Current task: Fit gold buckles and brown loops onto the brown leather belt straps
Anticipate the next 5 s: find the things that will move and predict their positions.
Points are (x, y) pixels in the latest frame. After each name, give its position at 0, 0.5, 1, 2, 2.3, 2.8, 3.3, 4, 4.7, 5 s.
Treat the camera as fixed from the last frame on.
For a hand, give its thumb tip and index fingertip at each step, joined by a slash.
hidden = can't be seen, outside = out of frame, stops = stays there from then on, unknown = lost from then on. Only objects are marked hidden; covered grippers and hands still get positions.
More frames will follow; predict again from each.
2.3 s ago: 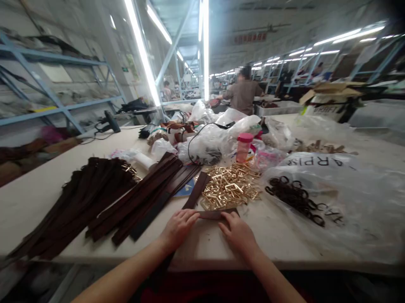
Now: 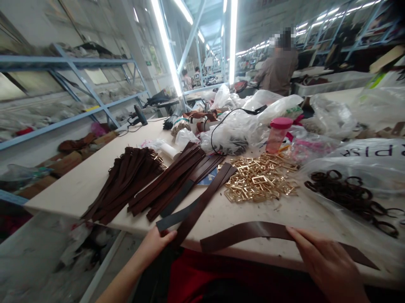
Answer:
brown leather belt strap: (278, 231) (268, 245) (270, 246) (269, 245) (270, 246) (272, 243) (272, 245) (270, 244) stops
brown leather belt strap: (197, 205) (205, 200) (203, 199) (200, 203) (202, 199) (199, 203) (186, 184) (190, 196) stops
brown leather belt strap: (190, 219) (197, 209) (198, 209) (174, 182) (171, 185) (171, 185) hidden hidden hidden hidden
left hand: (174, 231)/(170, 226) (203, 212)/(200, 205) (202, 211)/(198, 208) (182, 184)/(182, 180) (211, 201)/(209, 191) (208, 197)/(206, 194) (190, 182)/(194, 175) (193, 177)/(192, 175) (187, 173)/(187, 167) (269, 244)/(266, 229)
right hand: (299, 243)/(289, 230) (284, 248)/(280, 248) (284, 250)/(284, 249) stops

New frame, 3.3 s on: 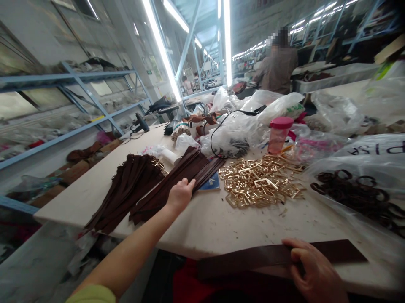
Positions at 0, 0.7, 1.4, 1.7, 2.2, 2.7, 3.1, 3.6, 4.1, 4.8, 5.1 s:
brown leather belt strap: (278, 255) (276, 254) (275, 256) (273, 256) (237, 251) (249, 257) (243, 242) (248, 238) (239, 247) (240, 247) (247, 248)
brown leather belt strap: (187, 191) (191, 204) stops
small brown leather loop: hidden hidden hidden hidden hidden hidden hidden hidden (355, 201) (361, 210) (284, 222)
left hand: (189, 189)/(194, 181) (194, 183)/(192, 181) (186, 179)/(186, 174) (274, 255)/(271, 238) (247, 250)/(247, 246) (263, 250)/(262, 249) (257, 230)/(250, 233) (260, 230)/(250, 233) (255, 233)/(251, 237) (255, 230)/(250, 236) (256, 233)/(253, 239)
right hand: (294, 262)/(294, 262) (294, 261)/(293, 261) (293, 261)/(293, 261) (295, 259)/(293, 260) (325, 249)/(323, 240) (289, 237)/(296, 243) (295, 231)/(299, 239) (358, 189)/(354, 193) (355, 206)/(355, 203) (355, 202)/(353, 208) (287, 222)/(285, 219)

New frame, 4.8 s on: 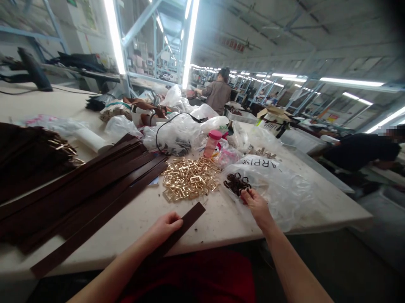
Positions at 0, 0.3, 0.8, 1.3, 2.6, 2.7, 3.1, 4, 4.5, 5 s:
brown leather belt strap: (170, 240) (176, 238) (170, 251) (161, 256) (155, 246) (155, 249) (160, 249) (162, 254) (158, 264) (159, 266)
small brown leather loop: (242, 196) (207, 210) (198, 220) (192, 226) hidden hidden hidden hidden hidden hidden
gold metal buckle: hidden hidden hidden hidden (193, 193) (192, 195) (189, 209) (185, 223) (179, 236) (178, 238)
left hand: (186, 221)/(180, 227) (186, 222)/(183, 228) (180, 235)/(180, 242) (175, 239)/(175, 247) (175, 220)/(175, 226) (175, 221)/(176, 226) (178, 231)/(179, 235) (183, 233)/(183, 238) (184, 237)/(184, 243) (183, 239)/(182, 246)
right hand: (241, 191)/(240, 196) (208, 209)/(207, 208) (198, 220)/(197, 212) (196, 221)/(190, 219) (194, 192)/(193, 195) (192, 195)/(193, 199) (189, 212)/(193, 216) (188, 222)/(187, 217) (190, 228)/(184, 230) (185, 239)/(184, 231)

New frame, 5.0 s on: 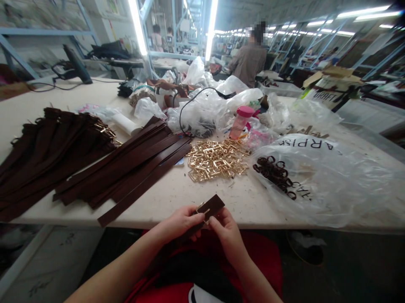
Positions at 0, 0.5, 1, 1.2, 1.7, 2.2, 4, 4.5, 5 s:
brown leather belt strap: (187, 235) (197, 223) (199, 217) (199, 215) (200, 207) (202, 217) (217, 196) (210, 206) (203, 217)
gold metal buckle: (204, 215) (206, 220) (205, 218) (206, 217) (207, 201) (203, 205) hidden hidden (205, 209)
left hand: (208, 215)/(207, 221) (211, 227)/(211, 228) (210, 221)/(210, 226) (213, 218)/(209, 224) (213, 208)/(209, 207) (213, 207)/(210, 195) unknown
right hand: (210, 216)/(209, 209) (212, 212)/(212, 209) (213, 210)/(212, 208) (213, 208)/(211, 204) (215, 212)/(210, 211) (209, 213)/(209, 206) (224, 200)/(223, 197) unknown

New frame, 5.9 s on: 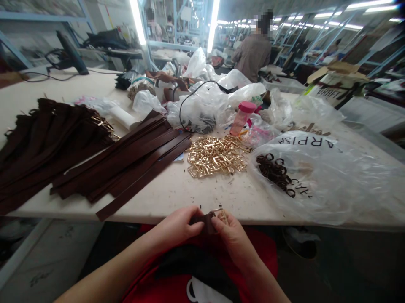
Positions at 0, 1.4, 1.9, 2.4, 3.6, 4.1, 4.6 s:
brown leather belt strap: (196, 227) (185, 252) (181, 246) (174, 208) (179, 195) stops
brown leather belt strap: (151, 176) (151, 176) (151, 176) (151, 176) (154, 176) (207, 196) (218, 186)
small brown leather loop: hidden (210, 235) (208, 230) (225, 203) (230, 192) stops
gold metal buckle: (220, 217) (225, 229) (228, 230) (242, 202) (239, 195) stops
left hand: (203, 225)/(204, 226) (209, 242)/(215, 240) (203, 237)/(203, 245) (182, 208)/(181, 204) (174, 159)/(173, 155) (208, 199)/(210, 197) (220, 196)/(222, 188)
right hand: (213, 218)/(215, 221) (215, 230)/(213, 229) (216, 224)/(209, 221) (233, 197)/(231, 193) (254, 189)/(254, 184) (270, 170)/(269, 172) (267, 170)/(267, 169)

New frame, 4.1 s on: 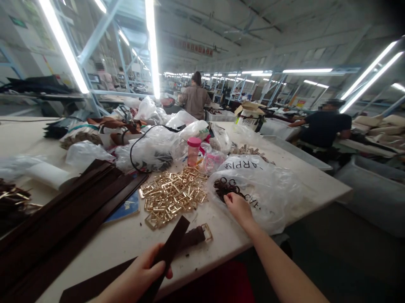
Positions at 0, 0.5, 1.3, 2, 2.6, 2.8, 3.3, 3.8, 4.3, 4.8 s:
brown leather belt strap: (161, 265) (171, 247) outside (155, 284) (154, 274) (154, 274) (147, 261) (131, 277) (131, 280) (126, 279)
small brown leather loop: hidden (226, 194) (220, 253) (188, 226) (188, 230) hidden hidden hidden hidden hidden
gold metal buckle: hidden hidden hidden hidden hidden hidden (198, 200) (186, 233) (170, 260) (175, 244)
left hand: (168, 264)/(173, 257) (179, 255)/(184, 238) outside/(205, 298) (165, 282)/(175, 261) (170, 275)/(178, 253) (173, 259)/(178, 245) (169, 247)/(172, 249) (167, 244)/(164, 242) (167, 258)/(167, 245) (155, 241)/(158, 245)
right hand: (227, 197)/(227, 199) (225, 197)/(226, 196) (225, 258)/(216, 241) (192, 231)/(192, 229) (184, 240)/(185, 226) (174, 254)/(176, 236) (200, 202)/(199, 199) (185, 218)/(187, 227) (166, 261)/(163, 245) (176, 239)/(177, 232)

